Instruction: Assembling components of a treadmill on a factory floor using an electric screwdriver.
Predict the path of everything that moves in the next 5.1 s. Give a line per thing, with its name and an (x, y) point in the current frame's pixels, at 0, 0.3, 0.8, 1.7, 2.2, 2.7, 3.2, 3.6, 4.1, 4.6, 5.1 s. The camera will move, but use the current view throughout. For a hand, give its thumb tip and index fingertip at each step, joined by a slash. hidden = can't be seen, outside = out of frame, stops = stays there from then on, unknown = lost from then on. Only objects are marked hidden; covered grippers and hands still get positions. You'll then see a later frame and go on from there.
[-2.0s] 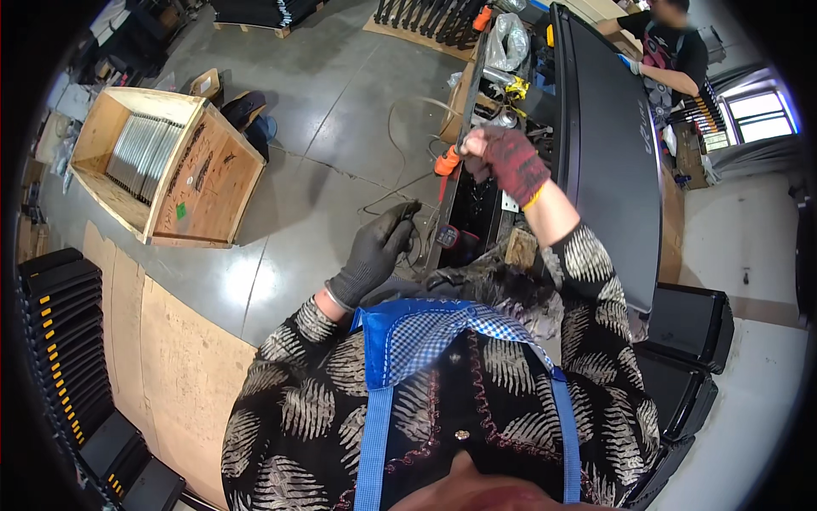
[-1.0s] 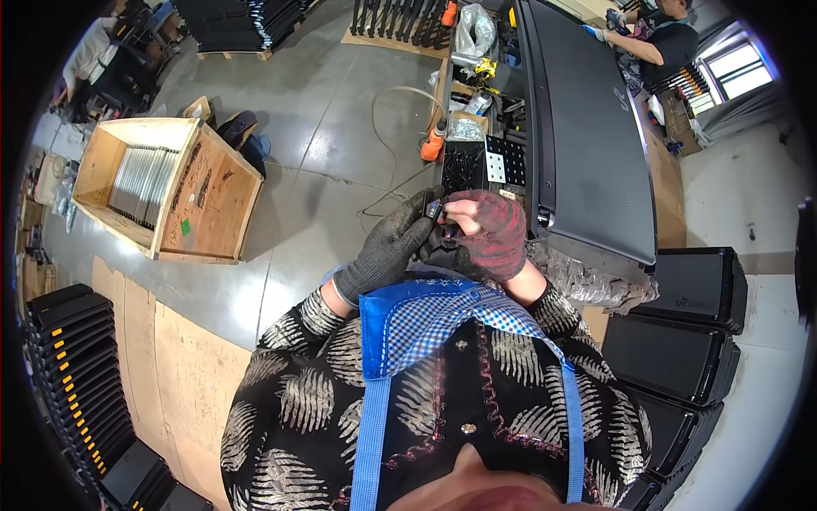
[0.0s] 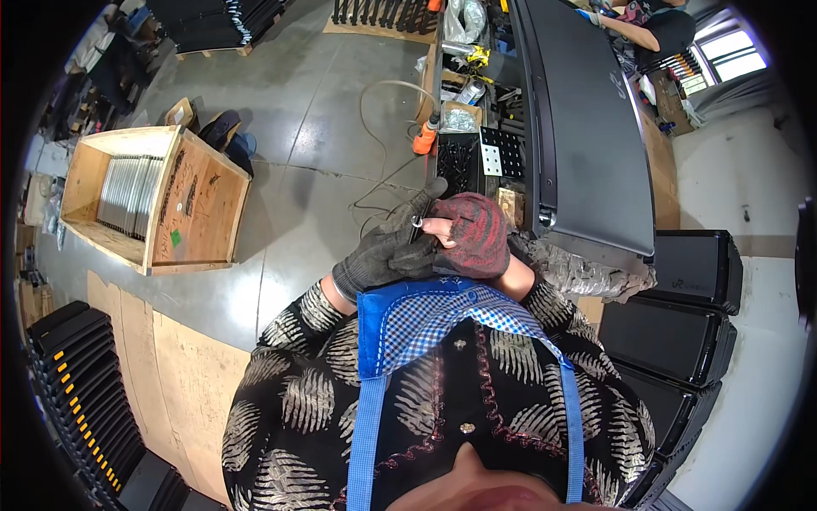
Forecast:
blue cordless electric screwdriver: (442, 224) (442, 224) (444, 219) (620, 298) (595, 318) (605, 322) (613, 322) (611, 310) (607, 307) (609, 304) (618, 307)
black bolt with washer: (417, 222) (396, 189) (454, 193) (545, 204) (616, 262) (634, 270) (634, 273) (634, 261) (623, 251) (627, 250) hidden
black bolt with washer: hidden hidden hidden hidden (614, 245) (637, 248) hidden hidden hidden hidden hidden
left hand: (411, 223)/(444, 199) (397, 202)/(403, 173) (348, 217)/(366, 216) (540, 205)/(553, 205) (616, 243)/(622, 248) (641, 253)/(639, 260) (640, 269)/(637, 271) (628, 274)/(631, 264) (625, 245)/(639, 238) stops
right hand: (433, 226)/(427, 219) (438, 191)/(446, 178) (438, 199)/(437, 204) (598, 306)/(607, 271) (584, 323)/(594, 304) (601, 326)/(611, 314) (607, 324)/(620, 315) (601, 315)/(607, 310) (597, 311)/(602, 309) (599, 309)/(605, 305) (607, 313)/(612, 308)

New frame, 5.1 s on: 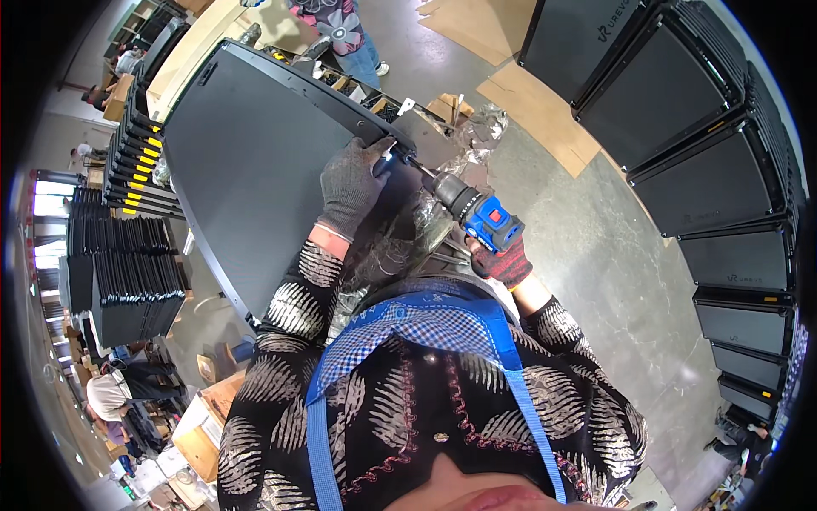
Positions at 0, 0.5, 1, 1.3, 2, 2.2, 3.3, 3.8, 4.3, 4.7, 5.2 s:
blue cordless electric screwdriver: (480, 215) (477, 210) (471, 207) (479, 248) (386, 375) (367, 384) (341, 366) (352, 367) (351, 370) (343, 369) (333, 370)
black bolt with washer: hidden hidden hidden hidden (306, 318) (297, 339) (287, 324) (295, 315) (295, 314) hidden hidden
left hand: (386, 174)/(388, 142) (388, 173)/(386, 137) (388, 171)/(377, 134) (368, 205)/(375, 183) (307, 317)/(328, 306) (294, 333)/(306, 325) (271, 341)/(274, 319) (254, 305)/(287, 302) (255, 313)/(286, 308) stops
right hand: (470, 240)/(469, 230) (467, 233)/(468, 224) (461, 231)/(464, 218) (467, 271)/(467, 255) (382, 377)/(379, 355) (361, 388)/(360, 366) (343, 386)/(334, 371) (351, 385)/(341, 370) (341, 381)/(343, 357) (334, 373)/(337, 350) (338, 374)/(327, 349)

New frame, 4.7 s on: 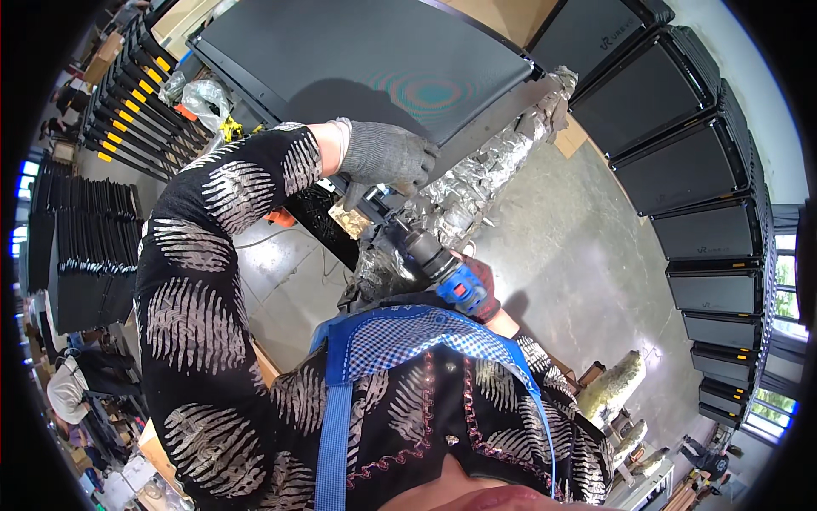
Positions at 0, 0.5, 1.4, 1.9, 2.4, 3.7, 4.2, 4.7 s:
blue cordless electric screwdriver: (449, 276) (445, 273) (559, 132) (560, 126) (563, 131) (346, 240) (386, 226) hidden
left hand: (353, 196)/(401, 188) (349, 198)/(400, 189) (408, 196)/(386, 165) (386, 193)/(374, 171) (386, 194)/(376, 173) (308, 429)/(319, 427) (214, 356)/(222, 357) (191, 323)/(197, 327)
right hand: (442, 280)/(438, 256) (448, 280)/(443, 244) (546, 150)/(548, 135) (550, 145)/(548, 128) (564, 137)/(563, 123) (333, 229)/(334, 236) (375, 219)/(380, 211) (134, 189)/(134, 188)

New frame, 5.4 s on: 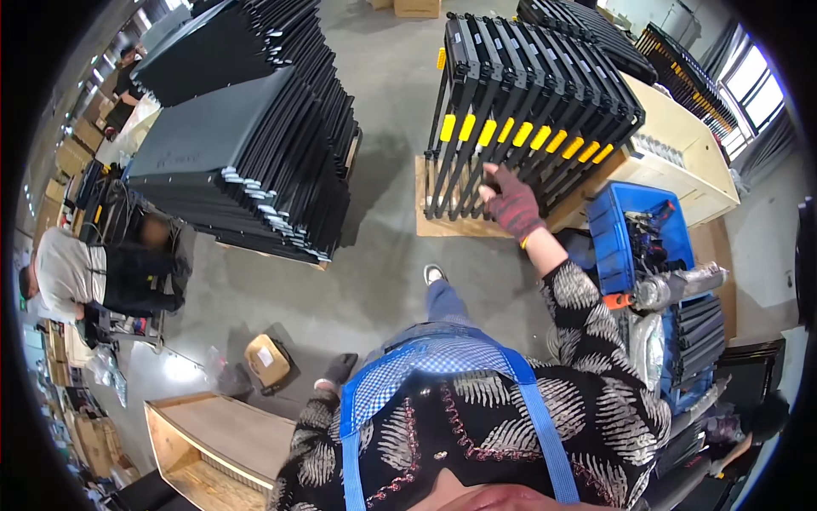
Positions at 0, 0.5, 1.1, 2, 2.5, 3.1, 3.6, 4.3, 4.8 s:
black metal treadmill frame with yellow pads: (452, 115) (458, 103) (373, 136) (332, 211) (281, 182) (444, 179) (638, 287) (671, 385) (649, 390)
left hand: (356, 355)/(354, 354) (338, 297)/(340, 289) (397, 69)/(386, 60) (328, 172)/(311, 151) (290, 308)/(258, 287) (272, 306)/(256, 279) (525, 175)/(513, 158) (715, 245)/(708, 244) (704, 268)/(699, 253)
right hand: (484, 190)/(486, 168) (459, 58)/(474, 50) (399, 135)/(407, 124) (371, 227)/(367, 244) (379, 181)/(368, 197) (630, 260)/(612, 266) (665, 427)/(662, 420) (646, 491)/(648, 481) (651, 488)/(649, 479)

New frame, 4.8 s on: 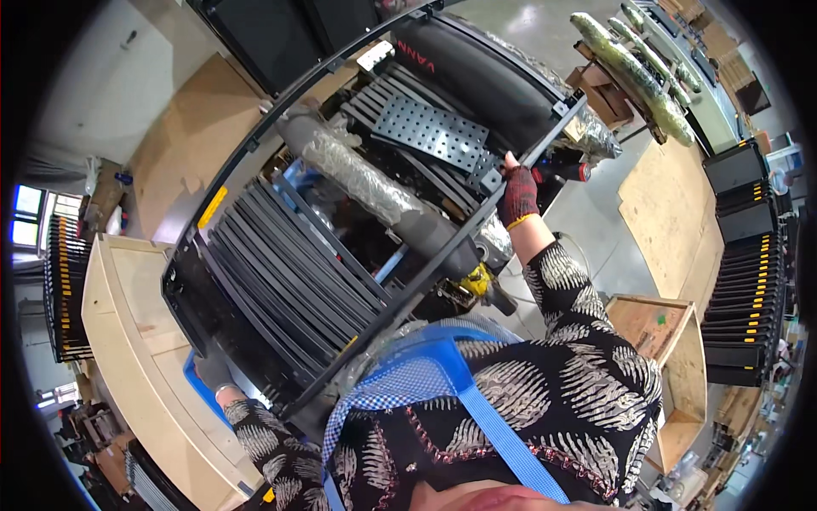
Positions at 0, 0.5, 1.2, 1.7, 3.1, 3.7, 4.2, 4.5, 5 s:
black metal treadmill frame with yellow pads: (364, 211) (362, 222) (336, 184) stops
black and white perforated pad sheet: hidden (515, 175) (471, 347) (379, 460) (377, 505) (389, 504) (460, 431) (516, 355) (538, 308)
left hand: (208, 334)/(202, 346) (205, 391)/(203, 390) (376, 399)/(368, 373) (374, 429)/(369, 412) (385, 477)/(358, 471) (387, 471)/(365, 461) (431, 406)/(426, 376) (482, 344)/(455, 324) (505, 317)/(487, 297)
right hand: (512, 149)/(500, 163) (513, 181)/(516, 188) (517, 302)/(467, 281) (386, 391)/(370, 383) (299, 339)/(300, 333) (352, 437)/(345, 434) (421, 372)/(420, 369) (461, 254)/(459, 241) (474, 168)/(469, 166)

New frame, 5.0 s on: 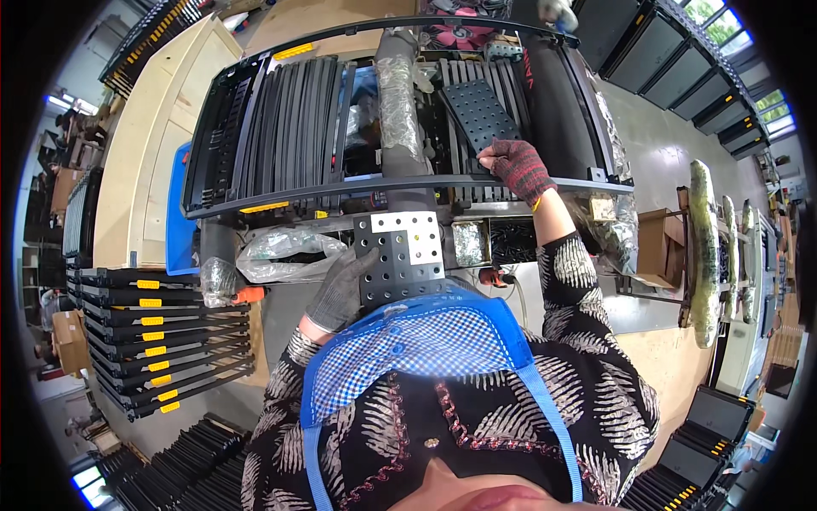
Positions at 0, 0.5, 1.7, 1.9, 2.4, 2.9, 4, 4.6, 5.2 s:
black and white perforated pad sheet: (400, 255) (407, 248) (397, 239) (397, 237) (395, 238) (413, 241) (502, 187) hidden hidden
left hand: (386, 266)/(391, 243) (392, 246)/(395, 232) (399, 236)/(392, 220) (400, 235)/(396, 219) (400, 234)/(394, 219) (420, 233)/(424, 221) (396, 261)/(406, 247) (319, 447)/(311, 434) (330, 505)/(328, 495)
right hand: (483, 160)/(483, 157) (482, 161)/(485, 157) (582, 158)/(586, 152) (607, 165)/(607, 161) (598, 170)/(597, 167) (556, 195)/(561, 182) (512, 216)/(508, 214) (449, 217)/(445, 214) (259, 429)/(254, 427)

